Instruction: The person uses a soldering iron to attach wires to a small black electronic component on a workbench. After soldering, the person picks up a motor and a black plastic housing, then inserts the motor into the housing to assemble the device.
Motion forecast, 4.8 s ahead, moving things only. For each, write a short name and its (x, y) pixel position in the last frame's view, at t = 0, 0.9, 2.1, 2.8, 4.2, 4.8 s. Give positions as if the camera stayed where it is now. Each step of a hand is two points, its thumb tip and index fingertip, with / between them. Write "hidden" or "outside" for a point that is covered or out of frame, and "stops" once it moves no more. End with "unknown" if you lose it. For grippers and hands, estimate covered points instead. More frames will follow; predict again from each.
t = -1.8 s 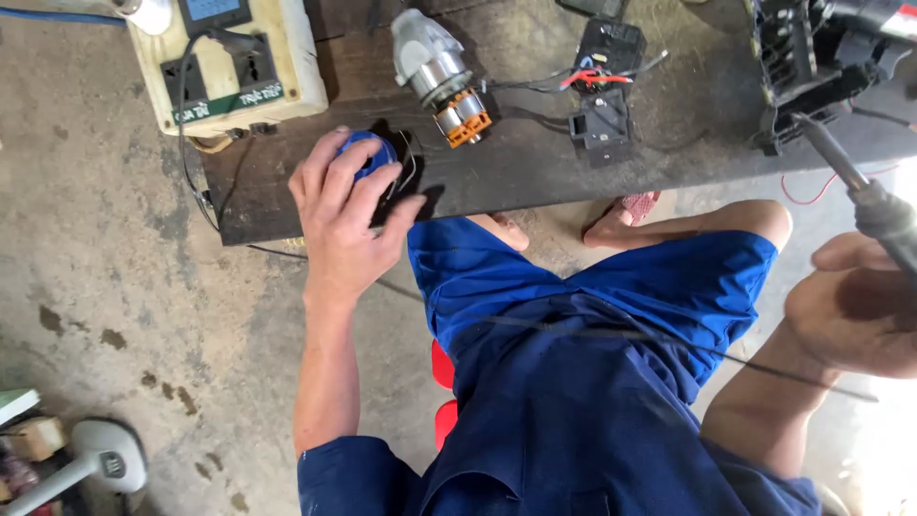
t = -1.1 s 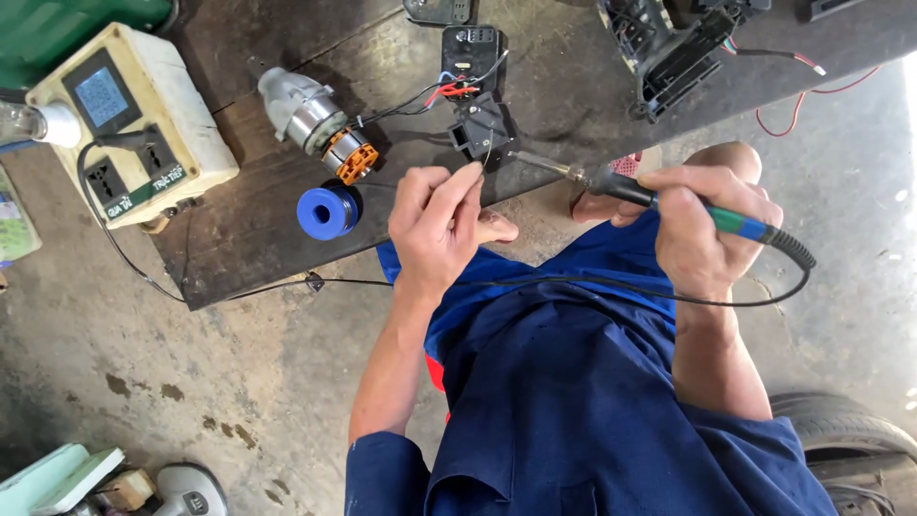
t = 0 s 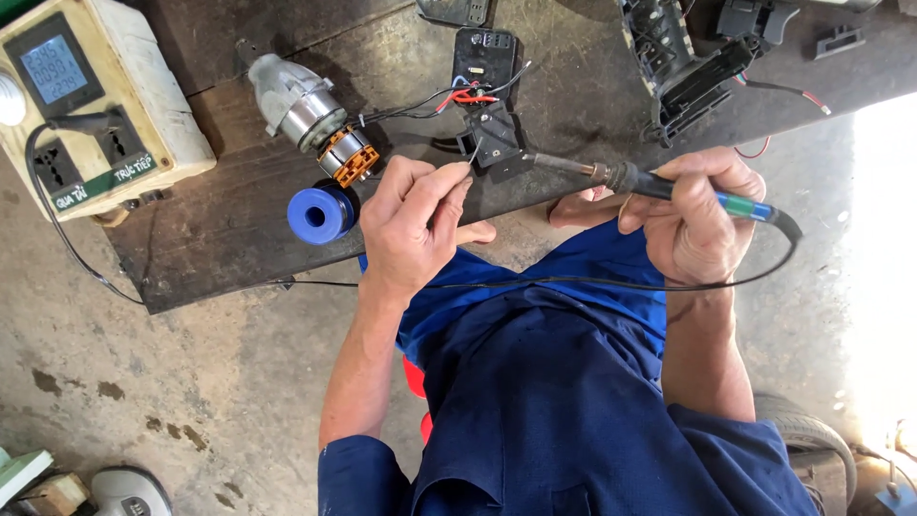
blue and green soldering iron: (659, 186) (659, 177) (652, 168) stops
left hand: (453, 176)/(465, 170) (462, 158)/(461, 164) (464, 150)/(470, 157) (471, 149)/(471, 157) (473, 142)/(481, 149) (470, 144)/(481, 150)
right hand: (687, 173)/(666, 176) (599, 179)/(618, 164) (590, 172)/(606, 156) (593, 170)/(606, 158) stops

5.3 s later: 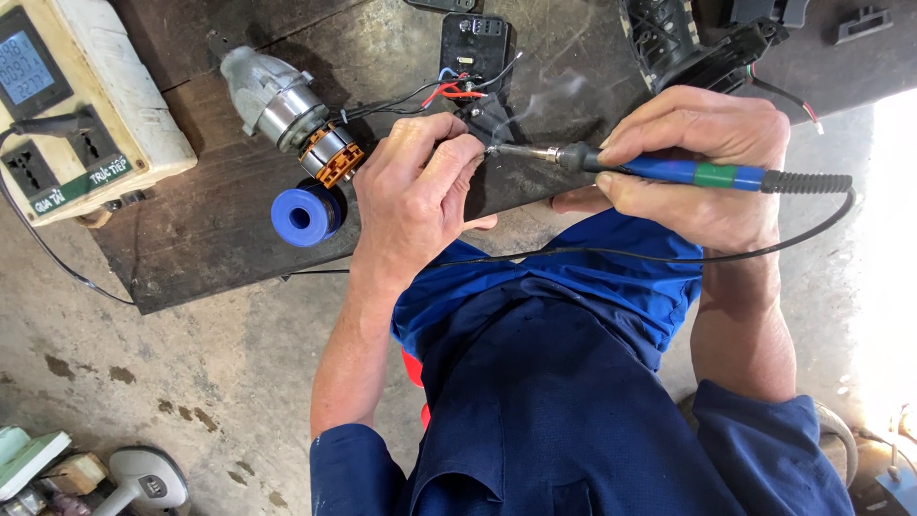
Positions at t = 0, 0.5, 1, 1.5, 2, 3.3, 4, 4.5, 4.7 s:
blue and green soldering iron: (659, 168) (660, 169) (660, 169) (718, 188) (761, 221) (689, 225) (608, 171) (576, 136) (575, 134)
small black trigger switch: (489, 123) (489, 123) (489, 123) (489, 123) (497, 129) (507, 131) (507, 131) (522, 131) (522, 126)
short black wire: (504, 72) (504, 72) (504, 72) (504, 72) hidden (477, 147) (481, 154) (482, 146) (493, 152)
left hand: (465, 140)/(473, 147) (464, 136)/(477, 143) (463, 143)/(471, 145) (411, 195)/(415, 188) (489, 83)/(491, 67) (476, 160)/(482, 159) (476, 162)/(483, 159) (467, 148)/(478, 144) (488, 154)/(499, 150)
right hand: (593, 166)/(604, 157) (594, 166)/(604, 157) (591, 167)/(605, 158) (664, 187)/(693, 170) (739, 213)/(766, 205) (653, 222)/(681, 210) (552, 211)/(589, 194) (511, 161)/(559, 143) (506, 154)/(559, 140)

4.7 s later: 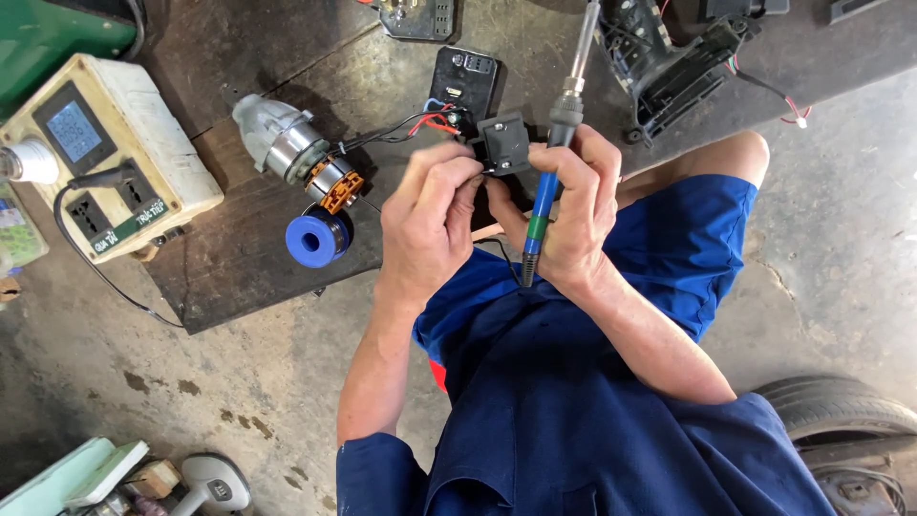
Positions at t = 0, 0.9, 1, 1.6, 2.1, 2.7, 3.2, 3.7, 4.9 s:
blue and green soldering iron: (557, 146) (557, 140) (555, 142) (683, 250) (673, 211) (664, 203) stops
short black wire: (483, 169) (500, 164) (501, 161) stops
left hand: (474, 173)/(484, 168) (484, 165)/(497, 158) (491, 163)/(499, 163) (480, 162)/(496, 160) (473, 168)/(492, 161) (489, 161)/(495, 162) (505, 165)/(494, 162) (467, 166)/(495, 162) (563, 219)/(500, 161)
right hand: (494, 170)/(540, 154) (510, 167)/(542, 151) (509, 168)/(541, 152) (677, 240)/(677, 212) (611, 189)/(634, 186) (603, 183)/(621, 178) stops

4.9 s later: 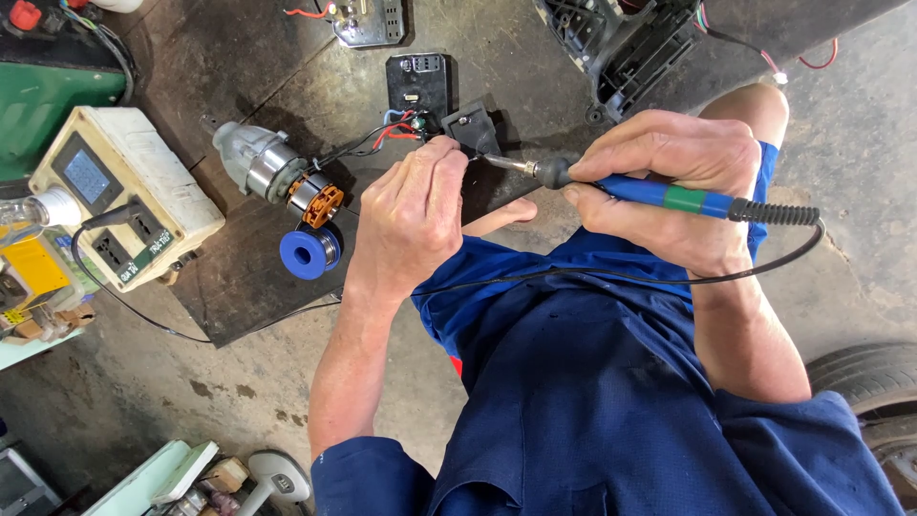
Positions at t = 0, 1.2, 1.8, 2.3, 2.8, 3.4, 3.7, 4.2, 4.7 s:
blue and green soldering iron: (633, 189) (633, 188) (644, 188) (662, 191) (574, 177) (543, 154) stops
left hand: (535, 212)/(460, 162) (539, 211)/(456, 164) (540, 212)/(456, 162) (534, 209)/(455, 167) (440, 161)/(458, 161) (440, 168)/(462, 159) stops
right hand: (565, 178)/(575, 170) (562, 175)/(570, 172) (569, 174)/(584, 168) (586, 181)/(611, 170) (545, 195)/(552, 185) (510, 160)/(516, 155) (510, 160)/(516, 155) (510, 161)/(516, 159) (502, 160)/(517, 157)

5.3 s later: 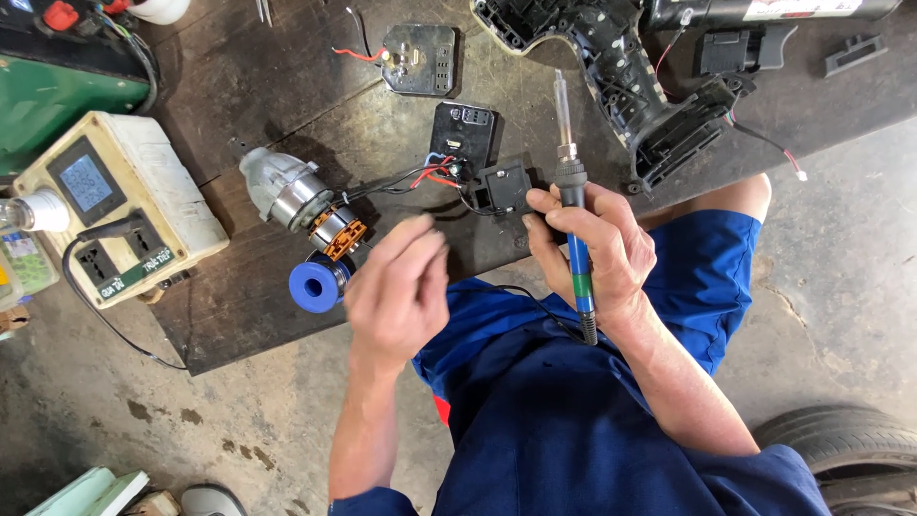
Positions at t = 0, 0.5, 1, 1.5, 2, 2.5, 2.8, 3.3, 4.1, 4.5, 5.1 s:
blue and green soldering iron: (575, 212) (584, 217) (570, 204) (569, 204) (568, 197) (569, 191) (596, 240) (626, 273) (612, 271) stops
short red wire: (443, 179) (443, 179) (452, 189) (470, 188) (484, 186) stops
left hand: (438, 246)/(445, 235) (431, 205)/(425, 196) (432, 190)/(448, 179) (459, 182)/(464, 182) (467, 184)/(475, 189) (469, 183)/(477, 187) (469, 184)/(475, 187) (465, 185)/(474, 189) (467, 187)/(476, 193) (467, 189)/(473, 196) (465, 190)/(472, 199)
right hand: (534, 215)/(552, 217) (523, 224)/(562, 231) (520, 219)/(552, 209) (523, 206)/(556, 207) (524, 207)/(556, 201) (524, 208)/(556, 205) (569, 251)/(577, 226) (593, 242)/(598, 233) (578, 244)/(587, 239) (570, 246)/(583, 241) (570, 247)/(580, 242)

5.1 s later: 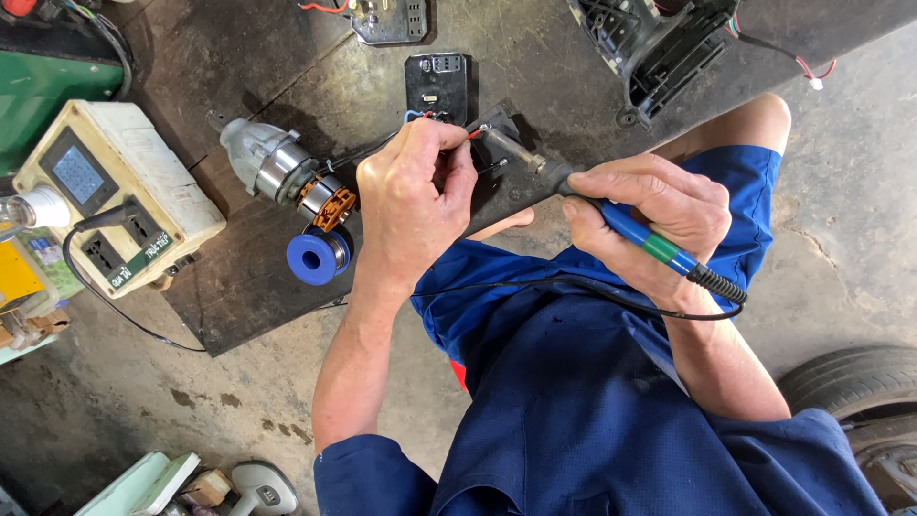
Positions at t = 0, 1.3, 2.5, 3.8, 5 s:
blue and green soldering iron: (608, 211) (608, 207) (615, 201) (605, 214) (619, 194)
right hand: (566, 193)/(575, 185) (567, 188)/(576, 181) (575, 188)/(586, 172) (558, 191)/(566, 184) (575, 179)/(592, 162)

